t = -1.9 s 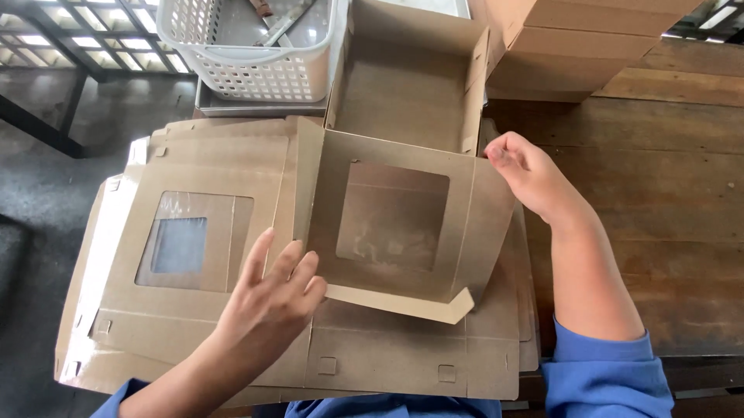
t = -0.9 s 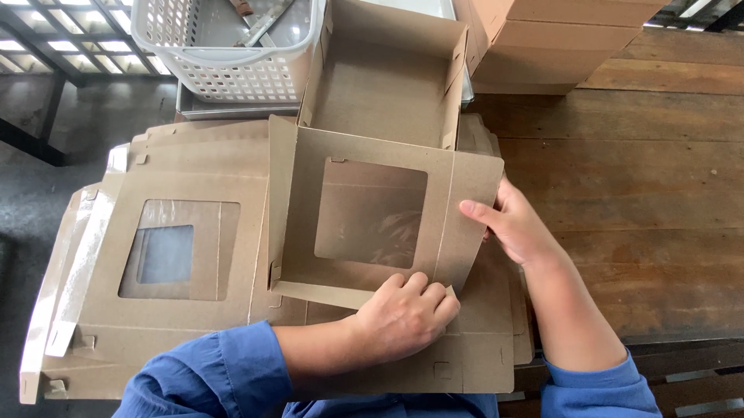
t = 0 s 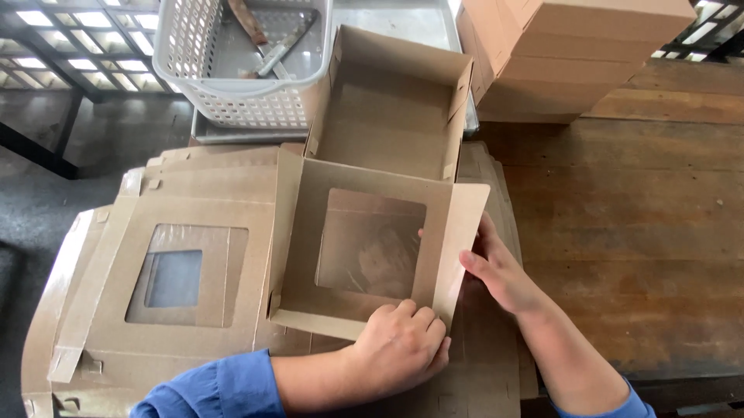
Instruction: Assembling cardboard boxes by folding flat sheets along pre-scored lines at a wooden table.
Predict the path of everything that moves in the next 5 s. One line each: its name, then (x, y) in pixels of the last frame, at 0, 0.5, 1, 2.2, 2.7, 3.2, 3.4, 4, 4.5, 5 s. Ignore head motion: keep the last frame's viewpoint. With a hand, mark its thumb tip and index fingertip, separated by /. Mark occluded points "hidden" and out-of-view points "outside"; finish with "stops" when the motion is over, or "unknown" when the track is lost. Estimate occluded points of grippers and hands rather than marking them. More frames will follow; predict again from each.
left hand: (445, 338)/(422, 343) (439, 335)/(425, 331) (436, 333)/(414, 333) (434, 326)/(408, 331) (431, 330)/(415, 329) (435, 335)/(421, 332) (433, 329)/(418, 329) (432, 330)/(422, 328) (427, 328)/(424, 328) (430, 324)/(420, 325)
right hand: (462, 255)/(451, 208) (436, 298)/(425, 245) (443, 325)/(449, 317) (442, 330)/(453, 299) (441, 327)/(455, 298) (438, 337)/(451, 301) (443, 334)/(450, 298) (435, 336)/(443, 303) (432, 332)/(446, 310) (438, 333)/(458, 290)

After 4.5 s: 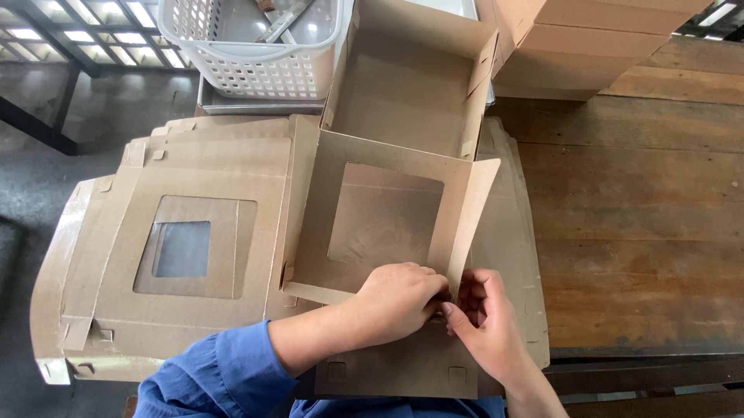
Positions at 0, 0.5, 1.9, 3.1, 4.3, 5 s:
left hand: (440, 303)/(437, 303) (443, 299)/(433, 300) (438, 292)/(436, 299) (442, 291)/(431, 302) (446, 296)/(433, 301) (456, 301)/(435, 290)
right hand: (445, 307)/(459, 285) (451, 307)/(472, 266) (441, 301)/(468, 243) (439, 300)/(467, 236) stops

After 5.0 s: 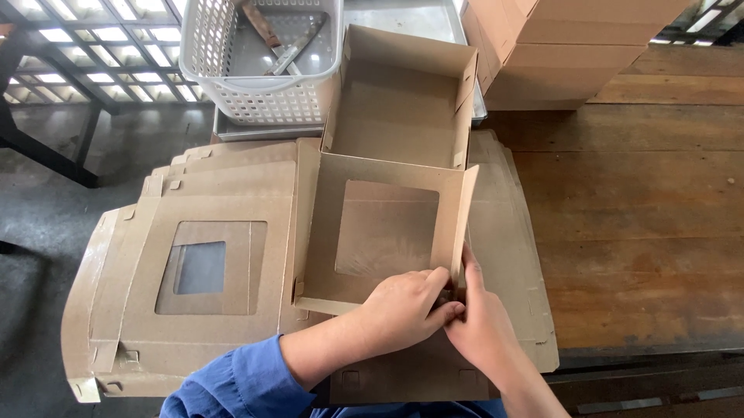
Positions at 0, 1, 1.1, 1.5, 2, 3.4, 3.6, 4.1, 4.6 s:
brown cardboard box with window lid: (393, 170) (399, 175) (399, 178) (398, 178) (404, 266) (414, 211) (412, 206) (398, 215) (397, 219)
left hand: (457, 306)/(438, 297) (274, 256)/(282, 220) (281, 253)/(288, 216) (323, 262)/(321, 225) (209, 404)/(300, 303) (330, 245)/(290, 205) (338, 222)/(315, 189) (347, 201)/(330, 174) (374, 136)/(367, 135)
right hand: (454, 309)/(467, 242) (453, 299)/(482, 243) (439, 302)/(462, 251) (447, 299)/(449, 254) (506, 388)/(481, 353) (461, 301)/(520, 232) (452, 291)/(503, 223) (456, 277)/(482, 230) (476, 180)/(475, 165)

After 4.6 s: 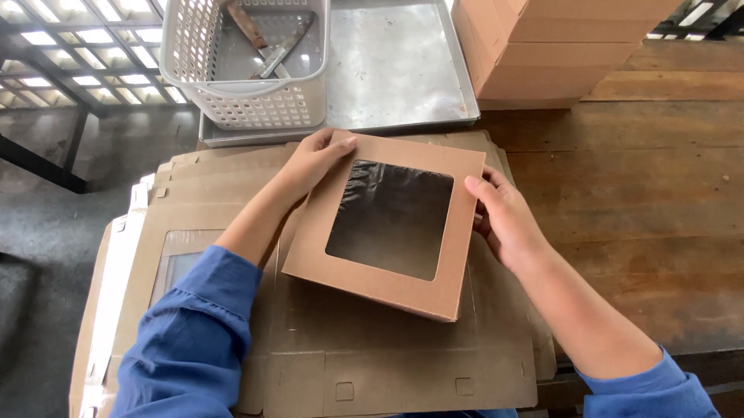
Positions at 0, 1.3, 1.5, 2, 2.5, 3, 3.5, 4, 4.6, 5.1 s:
brown cardboard box with window lid: (388, 223) (382, 229) (378, 232) (380, 228) (384, 231) (413, 235) (394, 229) (387, 238) (430, 209) (418, 247)
left hand: (363, 138)/(356, 137) (329, 136)/(348, 140) (329, 141)/(346, 135) (329, 141)/(348, 140) (337, 143)/(349, 128) (463, 371)/(499, 320) (372, 329)/(389, 265) (331, 333)/(328, 261) (398, 298)/(350, 237) (327, 256)/(317, 220)
right hand: (468, 181)/(467, 166) (454, 169)/(453, 158) (436, 208)/(432, 171) (422, 283)/(385, 233) (442, 194)/(423, 174) (486, 239)/(482, 205) (498, 273)/(498, 245) (444, 169)/(431, 154) (482, 132)/(459, 129) (513, 231)/(515, 217)

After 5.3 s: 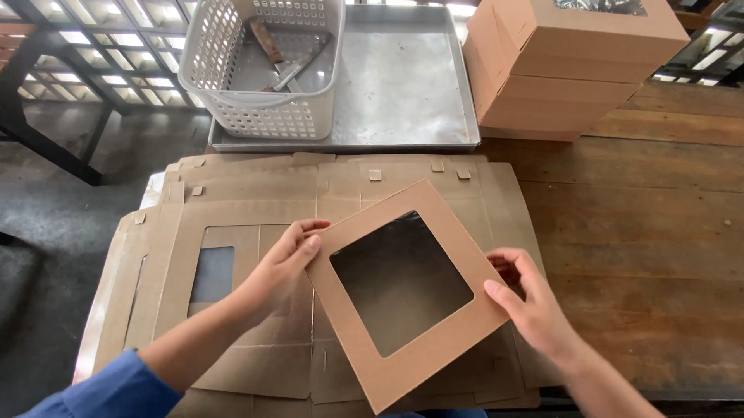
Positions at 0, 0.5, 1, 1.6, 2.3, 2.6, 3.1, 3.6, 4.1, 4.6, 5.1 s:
brown cardboard box with window lid: (402, 287) (410, 245) (400, 259) stops
left hand: (313, 237)/(329, 225) (336, 167)/(351, 168) (342, 170)/(356, 171) (386, 205)/(384, 174) (331, 194)/(327, 155) (329, 193)/(323, 154) (332, 195)/(356, 185) (332, 197)/(332, 158) (332, 197)/(324, 155) (335, 199)/(355, 186) (334, 197)/(353, 188)
right hand: (489, 282)/(483, 261) (451, 192)/(456, 145) (462, 179)/(465, 193) (421, 217)/(433, 167) (333, 237)/(347, 169) (319, 225)/(323, 170) (415, 212)/(422, 179) (369, 242)/(376, 175) (333, 238)/(323, 176) (417, 228)/(417, 179) (464, 311)/(464, 242)

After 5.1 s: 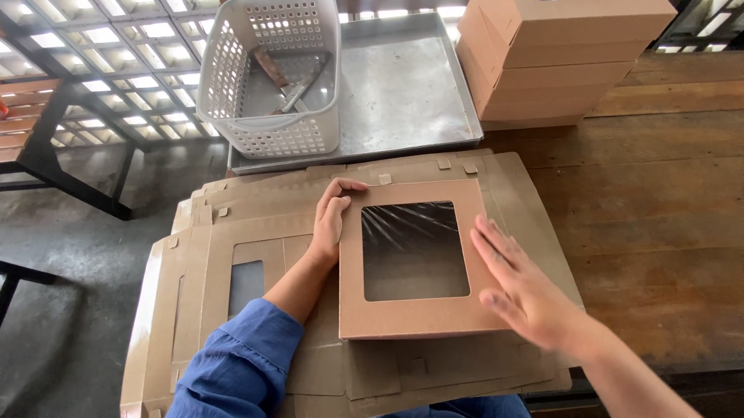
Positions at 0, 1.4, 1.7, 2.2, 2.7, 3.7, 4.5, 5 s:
left hand: (346, 202)/(364, 191) (346, 197)/(365, 190) (347, 198)/(366, 186) (390, 226)/(383, 186) (420, 376)/(442, 304) (493, 347)/(541, 348) (387, 327)/(343, 264) (375, 324)/(333, 260)
right hand: (479, 293)/(473, 229) (476, 195)/(466, 170) (471, 177)/(457, 177) (471, 175)/(457, 183) (479, 179)/(467, 188) (477, 182)/(466, 192) (492, 251)/(486, 206) (438, 238)/(451, 184)

